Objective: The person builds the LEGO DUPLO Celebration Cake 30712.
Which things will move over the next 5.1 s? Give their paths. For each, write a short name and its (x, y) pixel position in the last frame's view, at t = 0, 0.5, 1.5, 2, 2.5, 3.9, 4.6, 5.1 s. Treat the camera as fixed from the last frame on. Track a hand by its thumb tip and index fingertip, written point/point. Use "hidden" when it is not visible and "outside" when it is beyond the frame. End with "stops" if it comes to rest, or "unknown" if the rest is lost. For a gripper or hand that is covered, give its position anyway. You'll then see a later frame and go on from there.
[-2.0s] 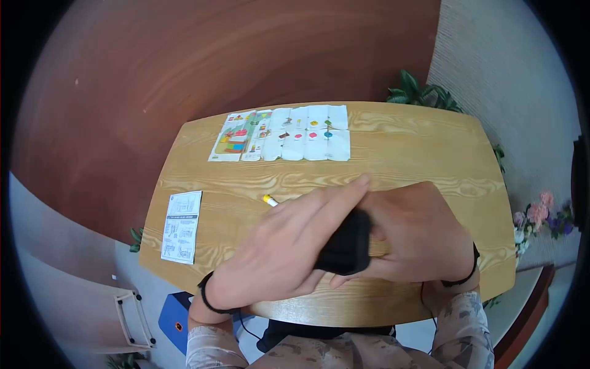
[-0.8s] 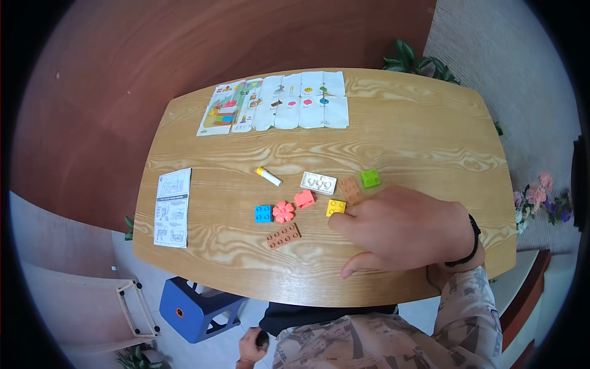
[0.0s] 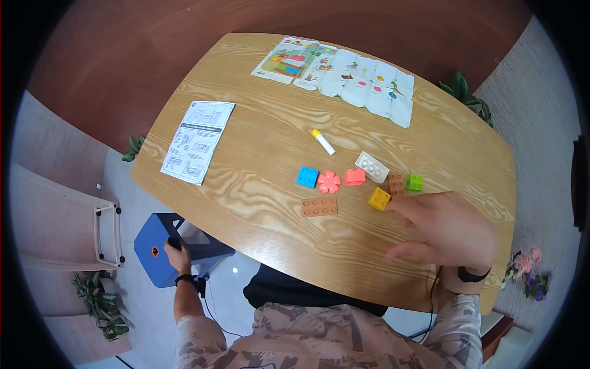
small black device: (174, 244) (193, 229) hidden hidden hidden hidden hidden hidden
left hand: (181, 245)/(168, 240) (202, 227)/(191, 228) (217, 230)/(212, 217) (233, 209)/(226, 199) (225, 213)/(219, 205) (114, 227)/(111, 221) (375, 67)/(363, 66) (385, 79)/(373, 79)
right hand: (391, 257)/(403, 217) (387, 253)/(396, 211) (378, 244)/(385, 205) (387, 252)/(396, 213) (392, 244)/(403, 211) (442, 166)/(453, 160) (426, 85)/(431, 93) (413, 90)/(417, 97)

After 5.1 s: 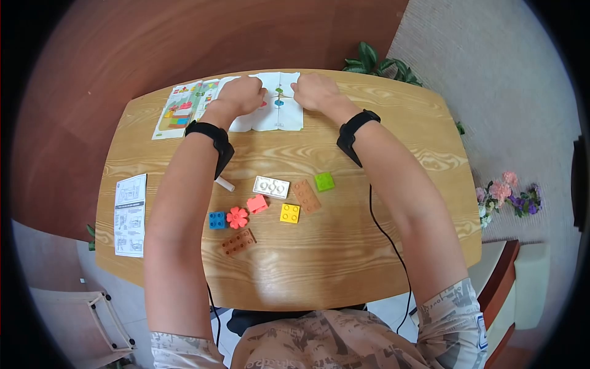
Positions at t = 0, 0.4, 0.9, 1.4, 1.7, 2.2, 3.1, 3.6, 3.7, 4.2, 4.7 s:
lime green square brick: (324, 182) (324, 182) (324, 182) (324, 182) (324, 182) (324, 182) (319, 190) (317, 194) (313, 200) (295, 214) (293, 206)
brown 2x4 plate: (306, 196) (306, 196) (306, 196) (306, 196) (306, 196) (306, 196) (301, 195) (297, 195) (286, 204) stops
white 2x4 plate: (271, 187) (271, 187) (271, 187) (271, 187) (271, 187) (271, 187) (283, 187) (268, 183) (260, 180) stops
coral pink brick: (257, 204) (257, 204) (257, 204) (257, 204) (257, 204) (257, 204) (271, 199) (248, 199) (243, 199) stops
left hand: (262, 92)/(254, 96) (254, 93)/(246, 97) (257, 98)/(249, 102) (265, 102)/(256, 105) (264, 105)/(259, 108) (261, 181)/(252, 144) (268, 221)/(276, 176) (264, 211)/(276, 189) (265, 220)/(274, 206) (265, 225)/(266, 216) (273, 224)/(274, 199)
right hand: (294, 89)/(303, 93) (287, 88)/(300, 93) (284, 92)/(297, 95) (276, 95)/(290, 97) (272, 99)/(281, 98) (282, 158)/(290, 120) (294, 222)/(290, 174) (329, 203)/(321, 183) (322, 209)/(315, 190) (298, 224)/(295, 199) (290, 221)/(291, 194)

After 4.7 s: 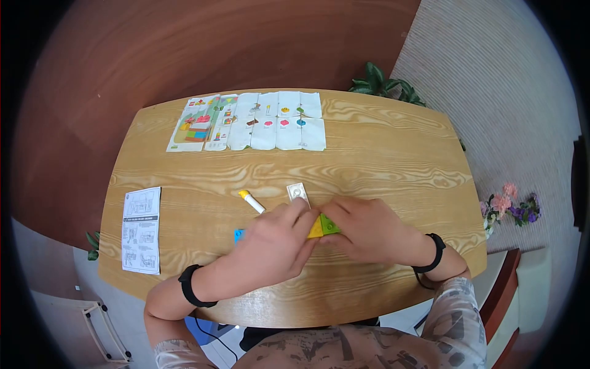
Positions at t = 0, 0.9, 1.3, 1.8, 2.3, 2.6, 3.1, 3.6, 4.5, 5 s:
yellow square brick: (315, 229) (317, 228) (313, 229) (311, 245) (307, 246) (282, 206) (281, 202) (283, 203) (295, 214) (294, 213)
lime green square brick: (329, 224) (339, 231) (340, 238) (328, 223) (316, 208) (310, 200) (308, 195) (310, 197) (319, 209) (319, 204)
brown 2x4 plate: (322, 222) (322, 222) (322, 222) (322, 222) (322, 222) (322, 222) (321, 223) (322, 227) (334, 206) (332, 217)
left hand: (311, 241)/(313, 218) (324, 244)/(323, 214) (327, 244)/(317, 189) (332, 256)/(325, 204) (333, 255)/(334, 210) (307, 208)/(301, 177) (305, 202)/(307, 182) (308, 204)/(310, 186) (319, 223)/(317, 195) (318, 224)/(311, 192)
right hand: (326, 239)/(328, 212) (326, 255)/(323, 188) (332, 248)/(324, 204) (328, 250)/(321, 227) (327, 255)/(313, 238) (322, 249)/(320, 183) (323, 238)/(322, 207) (324, 245)/(319, 214) (335, 224)/(321, 188) (335, 222)/(322, 181)

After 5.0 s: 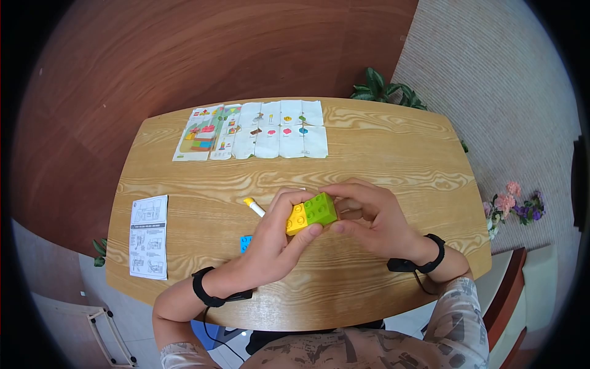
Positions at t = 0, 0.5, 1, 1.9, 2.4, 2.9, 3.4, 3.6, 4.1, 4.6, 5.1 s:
yellow square brick: (297, 219) (298, 222) (299, 230) (311, 247) (315, 257) (315, 249) (317, 250) (320, 243) (325, 239) (323, 241) (326, 246)
lime green square brick: (320, 209) (321, 213) (325, 222) (334, 241) (339, 257) (342, 253) (343, 256) (348, 252) (354, 242) (353, 247) (355, 249)
brown 2x4 plate: (333, 221) (331, 232) (330, 243) (341, 252) (343, 256) (346, 261) (348, 267) (349, 264) (350, 256) (345, 255) (340, 254)
left hand: (319, 228)/(312, 198) (320, 229)/(313, 204) (322, 233)/(321, 210) (332, 258)/(322, 218) (337, 273)/(328, 224) (332, 268)/(325, 224) (331, 268)/(328, 227) (332, 262)/(324, 224) (327, 259)/(325, 223) (326, 262)/(321, 228) (327, 265)/(329, 229)
right hand: (336, 226)/(322, 187) (333, 229)/(319, 192) (335, 241)/(318, 206) (338, 247)/(327, 226) (329, 271)/(317, 244) (328, 263)/(324, 237) (327, 262)/(323, 237) (329, 259)/(328, 231) (329, 251)/(334, 220) (327, 258)/(333, 225) (334, 259)/(339, 229)

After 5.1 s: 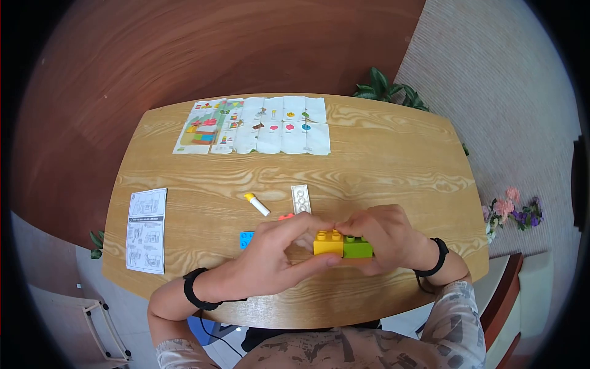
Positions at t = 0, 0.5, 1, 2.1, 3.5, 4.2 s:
yellow square brick: (328, 244) (322, 238) (318, 235) (334, 224) (329, 240) (330, 242)
lime green square brick: (358, 247) (350, 237) (346, 235) (354, 222) (344, 234) (344, 236)
brown 2x4 plate: (342, 253) (337, 252) (332, 249) (346, 232) (340, 246) (340, 246)
white 2x4 plate: (301, 199) (301, 199) (301, 199) (301, 199) (304, 207) (311, 205)
left hand: (329, 264)/(332, 227) (331, 266)/(329, 219) (330, 260)/(326, 221) (306, 271)/(295, 227) (292, 237)/(293, 227) (278, 261)/(277, 228)
right hand: (336, 257)/(342, 227) (335, 257)/(342, 224) (333, 254)/(343, 227) (347, 242)/(365, 217) (344, 252)/(358, 229) (344, 253)/(357, 230)

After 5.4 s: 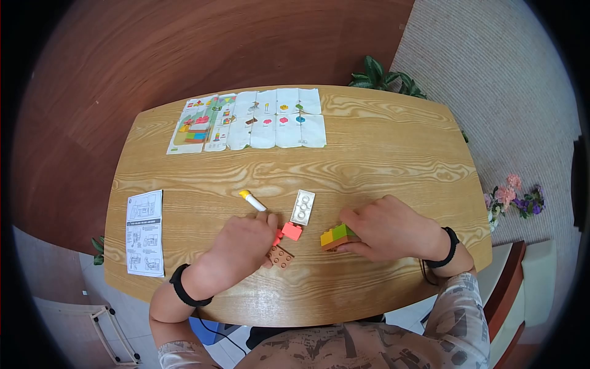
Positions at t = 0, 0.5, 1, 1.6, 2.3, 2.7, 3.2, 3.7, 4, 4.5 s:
yellow square brick: (326, 238) (326, 238) (326, 238) (325, 239) (313, 253) (317, 246) (319, 243) (317, 242) (321, 255) (329, 271)
lime green square brick: (342, 232) (341, 232) (341, 231) (340, 231) (337, 241) (335, 234) (340, 226) (341, 225) (340, 234) (337, 246)
brown 2x4 plate: (338, 243) (338, 243) (337, 242) (336, 242) (334, 260) (335, 251) (340, 245) (340, 244) (346, 249) (349, 257)
brown 2x4 plate: (279, 256) (287, 244) (293, 234) (296, 218) (311, 220) (318, 218) (318, 218) (321, 213) (318, 227) (319, 242)
coral pink brick: (291, 231) (297, 229) (304, 220) (307, 223) hidden hidden hidden hidden hidden hidden
coral pink flower piece: (277, 236) (279, 227) (281, 217) hidden hidden hidden hidden hidden hidden (279, 206)
left hand: (265, 258)/(266, 230) (277, 253)/(280, 226) (280, 241)/(283, 225) (288, 233)/(286, 212) (311, 239)/(316, 199) (313, 241)/(318, 191) (313, 240)/(321, 192) (313, 234)/(326, 187) (312, 249)/(323, 204) (318, 268)/(326, 231)
right hand: (343, 250)/(353, 224) (342, 249)/(352, 224) (342, 249)/(352, 224) (342, 250)/(353, 224) (346, 242)/(334, 220) (349, 231)/(337, 209) (345, 239)/(339, 195) (344, 238)/(340, 185) (345, 250)/(339, 201) (350, 259)/(328, 214)

